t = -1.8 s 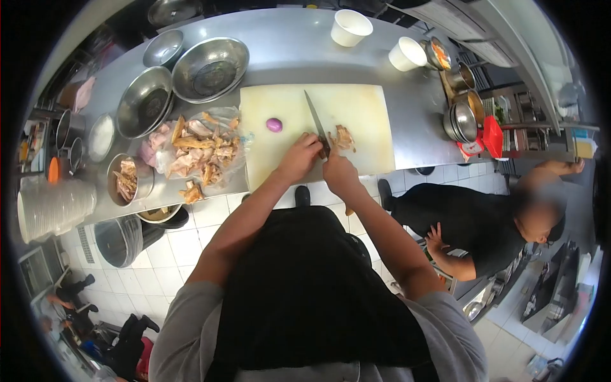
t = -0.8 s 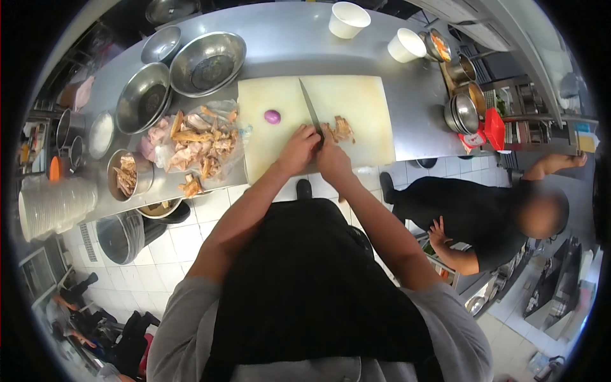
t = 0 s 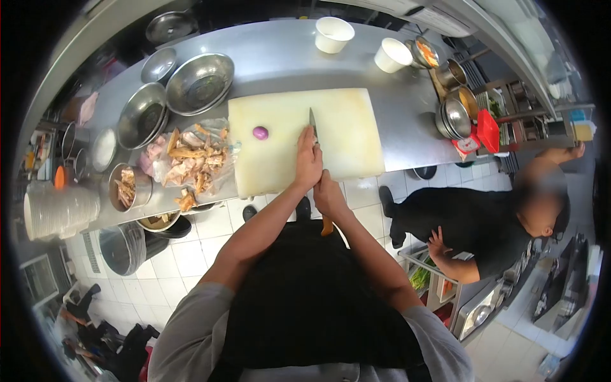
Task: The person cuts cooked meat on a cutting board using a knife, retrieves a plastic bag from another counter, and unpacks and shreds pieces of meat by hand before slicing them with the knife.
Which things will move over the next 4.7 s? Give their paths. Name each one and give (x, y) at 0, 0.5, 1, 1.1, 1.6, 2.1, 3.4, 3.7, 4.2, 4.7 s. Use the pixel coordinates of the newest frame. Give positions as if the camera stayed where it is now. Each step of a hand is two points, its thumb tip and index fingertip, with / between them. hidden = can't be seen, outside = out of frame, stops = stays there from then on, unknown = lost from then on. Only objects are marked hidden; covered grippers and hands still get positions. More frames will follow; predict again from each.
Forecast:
chef's knife with orange handle: (316, 143) (165, 161) (176, 154) (220, 141) (321, 179) (320, 175) (327, 179) (332, 180) (316, 154) (307, 146)
first batch of sliced cooked meat: (226, 149) (153, 161) (119, 190) hidden hidden hidden hidden hidden hidden hidden
small piece of cooked meat: hidden hidden hidden hidden hidden hidden hidden (235, 133) (297, 157) (305, 156)
left hand: (315, 144)/(310, 124) (151, 160)/(135, 145) (99, 194)/(102, 184) (124, 183)/(123, 174) (207, 149)/(206, 138) (226, 160)/(226, 144) (217, 145)/(218, 132) (235, 147)/(235, 129) (295, 161)/(299, 152) (300, 159)/(303, 156)
right hand: (317, 178)/(321, 176) (188, 186)/(188, 175) (185, 165)/(184, 158) (226, 156)/(226, 152) (326, 192)/(328, 193) (327, 190)/(331, 190) (333, 194)/(334, 194) (336, 193)/(340, 197) (320, 167)/(327, 162) (310, 161)/(318, 158)

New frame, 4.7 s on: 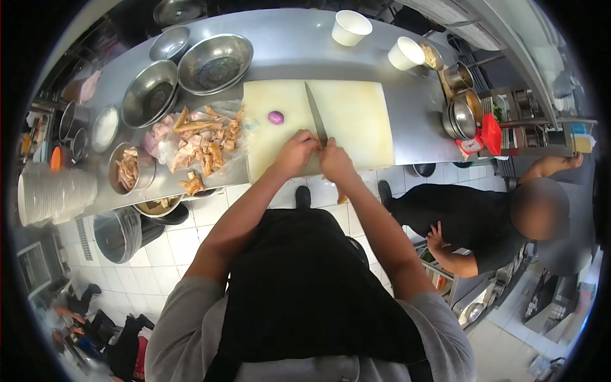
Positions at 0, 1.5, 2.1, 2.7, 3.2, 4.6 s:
chef's knife with orange handle: (322, 134) (335, 137) (336, 136) (328, 148) (331, 144) (323, 131)
small piece of cooked meat: (317, 144) hidden hidden (335, 133) (335, 133) hidden
pale portion of cooked meat: hidden hidden (179, 159) (257, 147) (317, 149) (315, 146)
left hand: (314, 147)/(318, 144) (173, 152)/(177, 147) (182, 156)/(176, 148) (243, 141)/(250, 133) (309, 144)/(309, 135) (307, 142)/(309, 140)
right hand: (324, 149)/(331, 146) (336, 146)/(340, 148) (337, 146)/(341, 148) (333, 158)/(337, 157) (337, 156)/(342, 151) (328, 142)/(334, 136)

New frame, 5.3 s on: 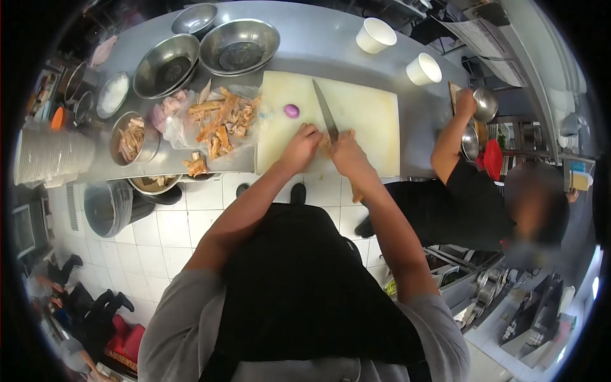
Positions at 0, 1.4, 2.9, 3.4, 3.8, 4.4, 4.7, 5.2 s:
chef's knife with orange handle: (332, 131) (345, 135) (334, 143) (335, 142) (334, 142) (334, 142) (342, 144) (341, 143)
pale portion of cooked meat: (326, 145) (349, 132) stops
browned piece of cooked meat: hidden hidden hidden hidden hidden (213, 133) (277, 136) (323, 147)
left hand: (318, 142)/(321, 139) (188, 164)/(184, 152) (202, 114)/(197, 107) (205, 126)/(201, 116) (230, 153)/(220, 141) (219, 135)/(212, 128) (277, 134)/(272, 121) (316, 146)/(320, 140)
right hand: (334, 143)/(340, 132) (344, 146)/(349, 134) (338, 152)/(339, 146) (337, 151)/(338, 147) (336, 151)/(338, 150) (337, 152)/(339, 152) (345, 152)/(348, 149) (343, 155)/(349, 150)

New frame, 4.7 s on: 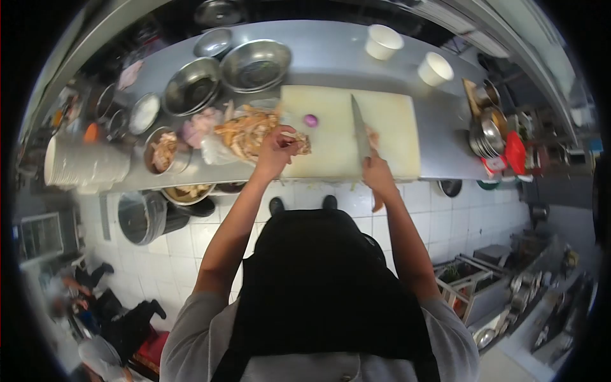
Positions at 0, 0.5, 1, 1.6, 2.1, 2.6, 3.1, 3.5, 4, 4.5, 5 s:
chef's knife with orange handle: (364, 149) (362, 148) (359, 139) (357, 143) (349, 139) (354, 139) (353, 142) (367, 145) (356, 147) (345, 147) (345, 147)
browned piece of cooked meat: (299, 144) (345, 152) (351, 151) (349, 151) (346, 151) (346, 151) (344, 153) (351, 150) (345, 154) (342, 155) hidden
left hand: (299, 142)/(293, 130) (338, 152)/(341, 146) (346, 151)/(348, 148) (342, 145)/(345, 143) (329, 149)/(331, 146) (328, 144)/(330, 143) (337, 153)/(341, 147) (339, 152)/(352, 146) (334, 153)/(341, 150) stops
right hand: (367, 156)/(370, 154) (364, 159)/(370, 154) (361, 154)/(368, 150) (358, 154)/(366, 152) (351, 154)/(357, 152) (352, 147)/(362, 146) (357, 154)/(359, 153) (370, 154)/(370, 154) (360, 157)/(365, 155) (349, 162)/(356, 157) (346, 164)/(353, 159)

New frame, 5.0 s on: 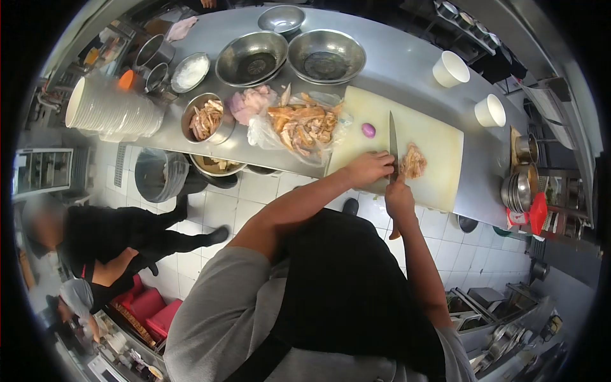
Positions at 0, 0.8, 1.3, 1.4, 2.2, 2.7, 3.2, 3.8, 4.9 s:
chef's knife with orange handle: (394, 166) (390, 175) (426, 168) (435, 169) (413, 172) (414, 150) (444, 175) (402, 148) (397, 145)
pale portion of cooked meat: (412, 161) (412, 161) (412, 161) (412, 161) (413, 154) (413, 125) (450, 153) (401, 121) hidden
left hand: (382, 173)/(387, 170) (307, 129)/(303, 123) (301, 128)/(300, 119) (313, 133)/(314, 122) (418, 151)/(417, 139) (425, 125)/(423, 109) (458, 154)/(460, 141) (412, 119)/(410, 100) (234, 110)/(232, 101)
right hand: (391, 182)/(398, 179) (393, 184)/(398, 182) (425, 177)/(429, 174) (433, 178)/(437, 176) (404, 187)/(402, 188) (402, 167)/(401, 169) (429, 188)/(428, 187) (389, 169)/(388, 168) (394, 162)/(396, 155)

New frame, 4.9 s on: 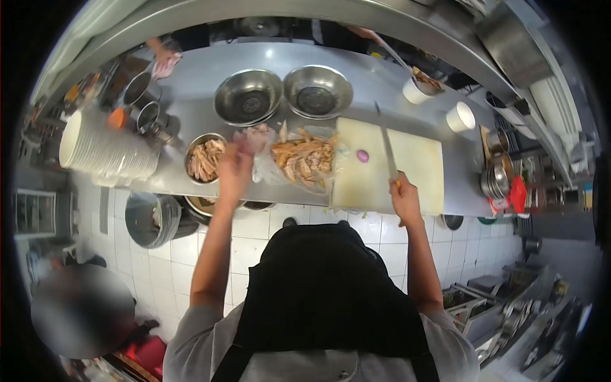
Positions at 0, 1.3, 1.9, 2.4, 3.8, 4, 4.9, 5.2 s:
chef's knife with orange handle: (391, 164) (409, 177) stops
clear plastic bag of cooked meat: (302, 159) (304, 156) (304, 156) (307, 178) (294, 176) (289, 180) (289, 180) (296, 175)
pointed strip of cooked meat: (283, 131) (283, 131) (283, 131) (283, 131) hidden hidden (313, 132) (297, 182)
left hand: (243, 149)/(239, 140) (266, 141)/(265, 136) (260, 153)/(258, 148) (301, 159)/(302, 152) (274, 155)/(279, 158) (265, 160)/(271, 163) (266, 165)/(271, 164) (281, 155)/(285, 154)
right hand: (391, 180)/(391, 173) (348, 137)/(348, 131) (364, 134)/(361, 133) (301, 145)/(297, 142) (304, 154)/(304, 149) (292, 135)/(290, 122) (315, 135)/(318, 133) (307, 185)/(310, 178)

